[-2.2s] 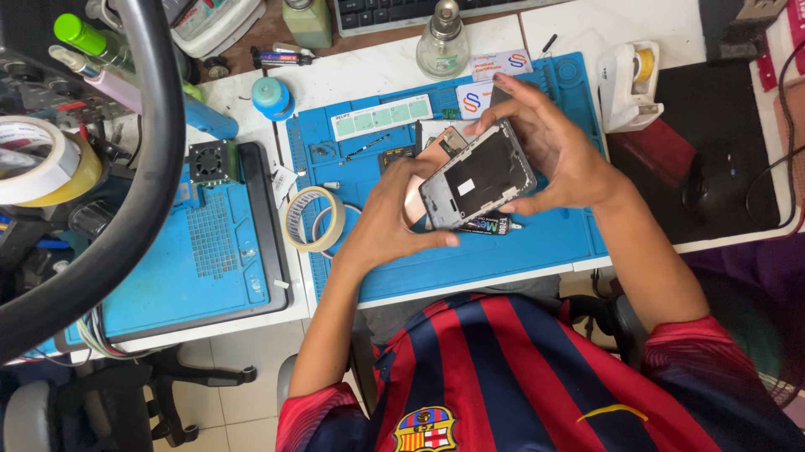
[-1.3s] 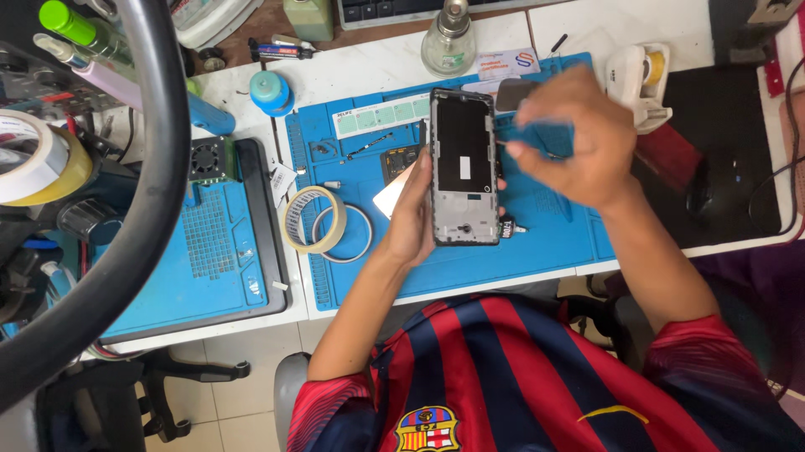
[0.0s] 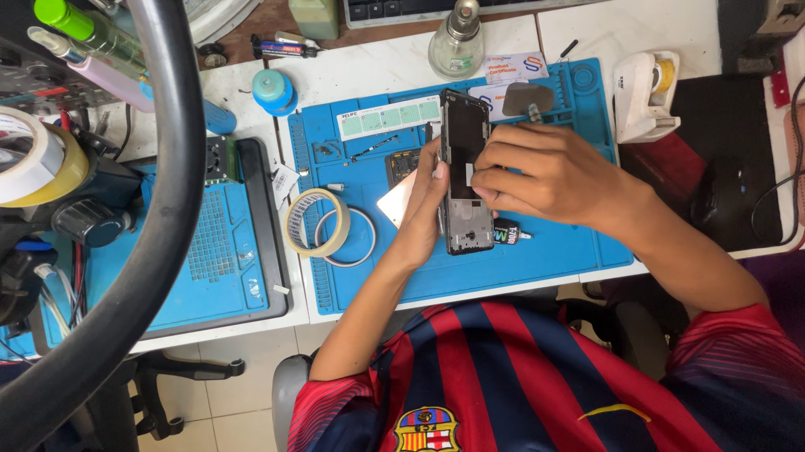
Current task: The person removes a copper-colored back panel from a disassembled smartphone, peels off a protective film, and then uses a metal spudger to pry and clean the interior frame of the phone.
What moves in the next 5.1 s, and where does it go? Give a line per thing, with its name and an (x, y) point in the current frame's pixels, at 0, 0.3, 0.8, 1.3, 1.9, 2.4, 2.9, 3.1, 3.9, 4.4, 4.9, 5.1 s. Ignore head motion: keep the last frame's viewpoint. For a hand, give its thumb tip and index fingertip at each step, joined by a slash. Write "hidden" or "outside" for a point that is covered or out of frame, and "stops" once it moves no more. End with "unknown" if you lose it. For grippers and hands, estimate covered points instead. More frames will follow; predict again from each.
smartphone interior frame: (467, 172) (468, 173) (469, 173) (470, 174) (472, 177) (474, 178) (474, 179) (474, 179) (459, 167) (459, 168) (414, 164) (421, 169)
small white sticker: (469, 173) (469, 174) (469, 175) (470, 176) hidden hidden (478, 184) (480, 176) (531, 115) (506, 147) hidden hidden
left hand: (440, 165)/(460, 137) (440, 164)/(458, 139) (442, 165)/(459, 136) (440, 161)/(463, 136) (442, 167)/(465, 140) (446, 167)/(469, 143) (446, 165)/(471, 146) (446, 165)/(471, 139) (472, 191)/(475, 142) (470, 201)/(475, 146) (420, 181)/(435, 140) (423, 181)/(439, 145)
right hand: (482, 199)/(489, 184) (480, 202)/(490, 185) (480, 202)/(488, 184) (484, 203)/(488, 185) (482, 207)/(481, 189) (485, 213)/(482, 189) (487, 200)/(487, 184) (492, 184)/(496, 172) (542, 117)/(548, 112) (515, 154)/(524, 146) (506, 147)/(513, 145) (509, 136)/(524, 126)

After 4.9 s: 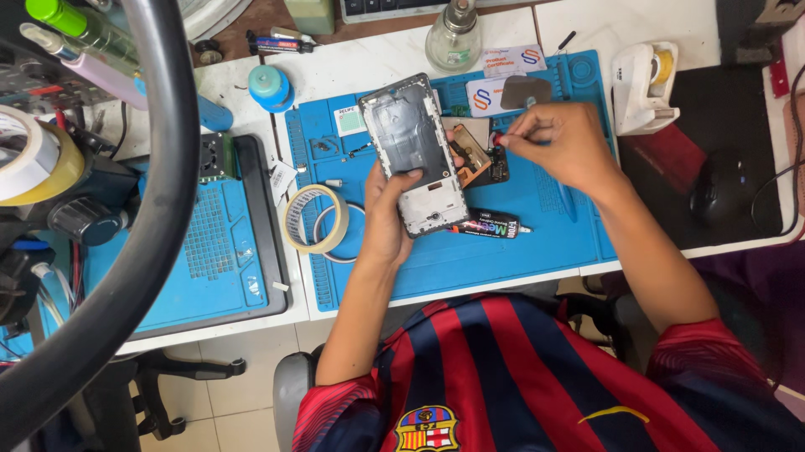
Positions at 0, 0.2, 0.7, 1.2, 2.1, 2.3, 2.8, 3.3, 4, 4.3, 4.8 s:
smartphone interior frame: (414, 156) (421, 161) (429, 161) (377, 151) (405, 222) (448, 263) (471, 251) (475, 258) stops
copper-colored phone panel: (462, 157) (462, 157) (462, 157) (462, 157) (462, 157) (462, 157) (437, 179) (471, 107) (484, 97) (473, 137) (502, 151)
left hand: (420, 174)/(435, 132) (423, 174)/(439, 137) (406, 163)/(449, 138) (341, 160)/(395, 119) (389, 213)/(409, 186) (455, 260)/(458, 228) (499, 253)/(496, 217) (467, 195)/(455, 188) (365, 148)/(402, 48) (378, 102)/(458, 60) (419, 104)/(496, 79)
right hand: (505, 140)/(512, 138) (509, 129)/(523, 119) (518, 113)/(512, 118) (516, 111)/(510, 112) (511, 104)/(510, 108) (499, 132)/(476, 90) (464, 191)/(435, 126) (496, 145)/(507, 64) (460, 199)/(540, 132) (492, 204)/(557, 97) (510, 75)/outside

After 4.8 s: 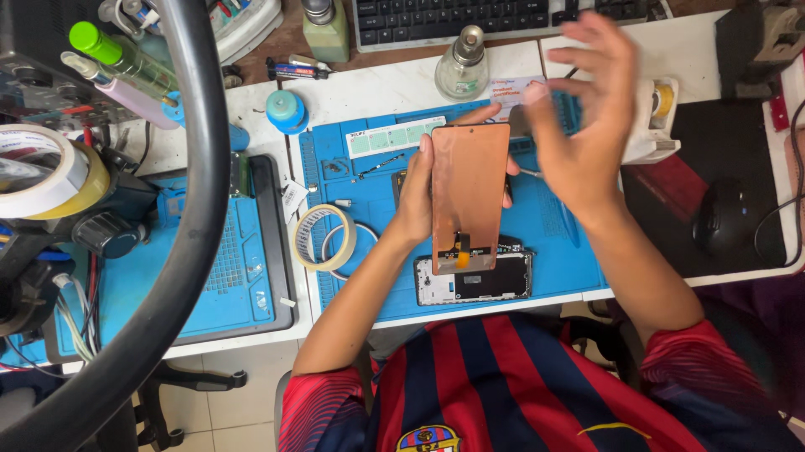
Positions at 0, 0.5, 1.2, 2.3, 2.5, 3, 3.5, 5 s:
copper-colored phone panel: (469, 197) (474, 199) (473, 196) (479, 182) (484, 185) (481, 179) (501, 175) (480, 181)
left hand: (419, 131)/(493, 106) (427, 134)/(493, 104) (425, 129)/(491, 101) (479, 200)/(436, 109) (471, 190)/(447, 116) (423, 90)/(413, 71) (471, 145)/(440, 73) (441, 124)/(462, 108)
right hand: (504, 104)/(578, 19) (484, 147)/(532, 76) (496, 160)/(550, 82) (468, 179)/(469, 136) (472, 181)/(473, 137) (473, 181)/(477, 136) (492, 164)/(491, 128) (498, 169)/(501, 150)

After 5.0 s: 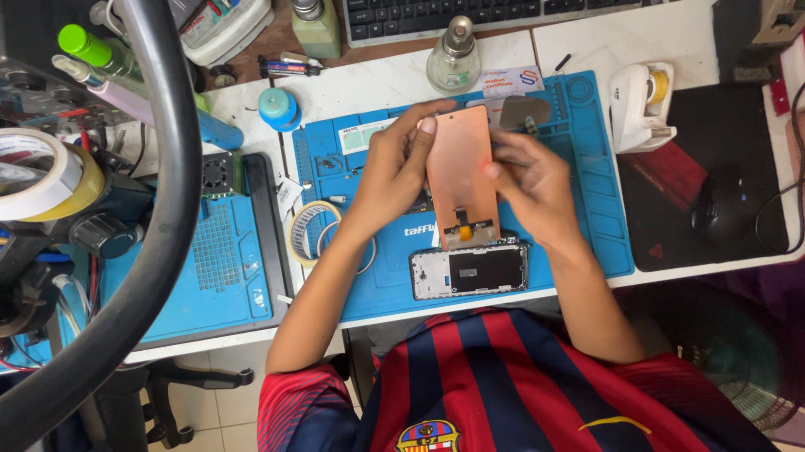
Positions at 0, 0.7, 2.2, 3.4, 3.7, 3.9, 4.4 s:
left hand: (432, 121)/(453, 105) (447, 181)/(431, 117) (462, 173)/(464, 105) (442, 123)/(441, 109) (461, 122)/(458, 111) (458, 125)/(454, 118) (441, 111)/(434, 114)
right hand: (492, 166)/(495, 147) (487, 160)/(497, 118) (470, 175)/(482, 128) (485, 171)/(503, 126) (483, 174)/(507, 128) (481, 177)/(505, 131) (480, 183)/(502, 132)

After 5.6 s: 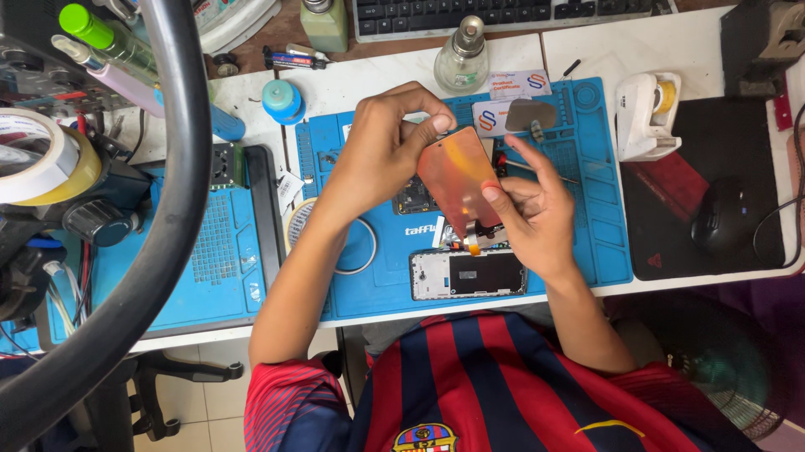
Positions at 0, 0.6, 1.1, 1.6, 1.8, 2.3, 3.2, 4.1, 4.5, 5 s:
copper-colored phone panel: (463, 186) (464, 186) (470, 186) (472, 180) (473, 180) (487, 177) (485, 182) (482, 183) (480, 184) (473, 190)
left hand: (451, 116)/(447, 120) (447, 136)/(455, 127) (454, 141)/(449, 132) (462, 125)/(460, 117) (461, 120)/(461, 114) (447, 130)/(444, 119) (477, 141)/(482, 123) (450, 96)/(426, 103) (466, 127)/(467, 117) (458, 152)/(455, 136)
right hand: (488, 190)/(512, 137) (490, 196)/(518, 140) (493, 192)/(527, 138) (501, 188)/(541, 134) (501, 187)/(544, 133) (516, 183)/(561, 135) (512, 198)/(564, 149) (516, 195)/(566, 144) (509, 195)/(558, 145) (502, 203)/(546, 153)

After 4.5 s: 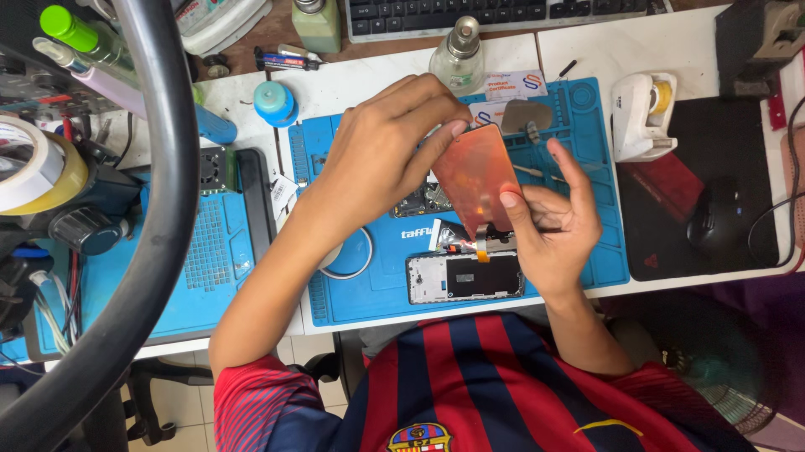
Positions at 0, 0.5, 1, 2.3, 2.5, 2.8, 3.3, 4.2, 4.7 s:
copper-colored phone panel: (477, 183) (470, 189) (470, 195) (469, 199) stops
black computer mouse: (716, 212) (716, 212) (716, 212) (726, 213) (739, 212) (731, 214) (732, 209) (688, 204) (683, 207)
left hand: (462, 126)/(463, 116) (454, 152)/(451, 136) (452, 159)/(448, 146) (450, 190)/(459, 175) (449, 189)/(460, 177) (452, 191)/(462, 178) (451, 190)/(461, 175) (450, 192)/(463, 184) (451, 193)/(462, 184)
right hand: (506, 194)/(555, 143) (499, 203)/(543, 151) (496, 206)/(539, 155) (693, 214)/(716, 188) (702, 213)/(726, 190) (696, 210)/(716, 185) (693, 213)/(717, 186) (659, 214)/(673, 189) (656, 217)/(669, 190)

